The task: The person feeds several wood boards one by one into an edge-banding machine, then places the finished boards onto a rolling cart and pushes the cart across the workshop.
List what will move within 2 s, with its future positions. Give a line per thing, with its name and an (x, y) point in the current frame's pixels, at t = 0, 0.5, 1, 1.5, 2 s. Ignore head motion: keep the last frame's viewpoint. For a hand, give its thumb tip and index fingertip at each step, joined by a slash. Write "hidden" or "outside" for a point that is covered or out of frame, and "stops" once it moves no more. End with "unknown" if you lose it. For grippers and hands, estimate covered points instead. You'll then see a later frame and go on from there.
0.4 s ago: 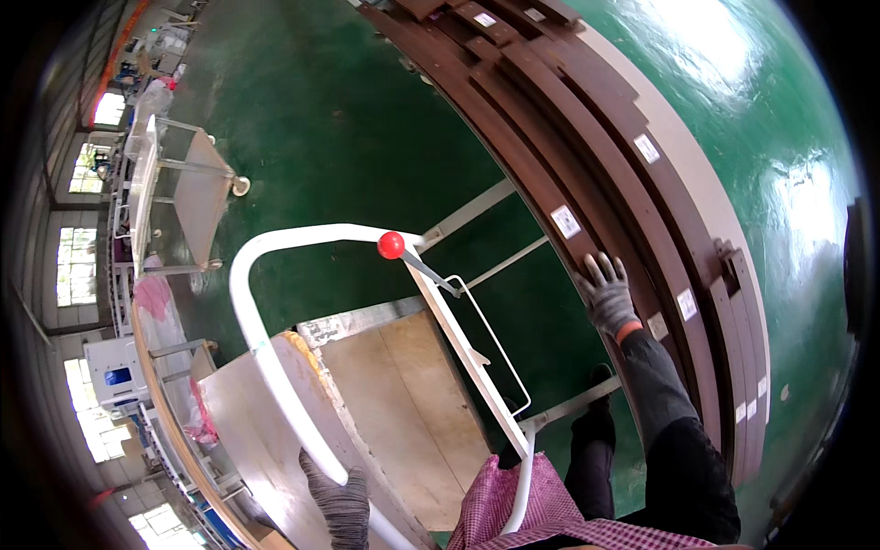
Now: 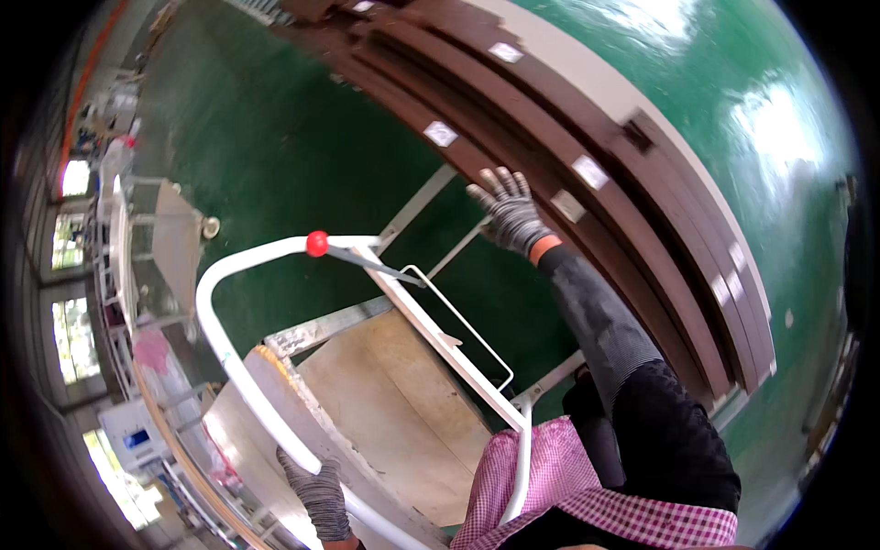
stack of long brown wood boards: (536, 124) (465, 76) (403, 44) (372, 39) (353, 24)
left hand: (327, 464)/(283, 442) (311, 457)/(270, 433) (317, 468)/(272, 446) (328, 473)/(287, 469) (314, 463)/(269, 444)
right hand: (486, 225)/(474, 188) (616, 371)/(621, 336) (575, 308)/(570, 275) (504, 221)/(492, 187) (410, 128)/(406, 94)

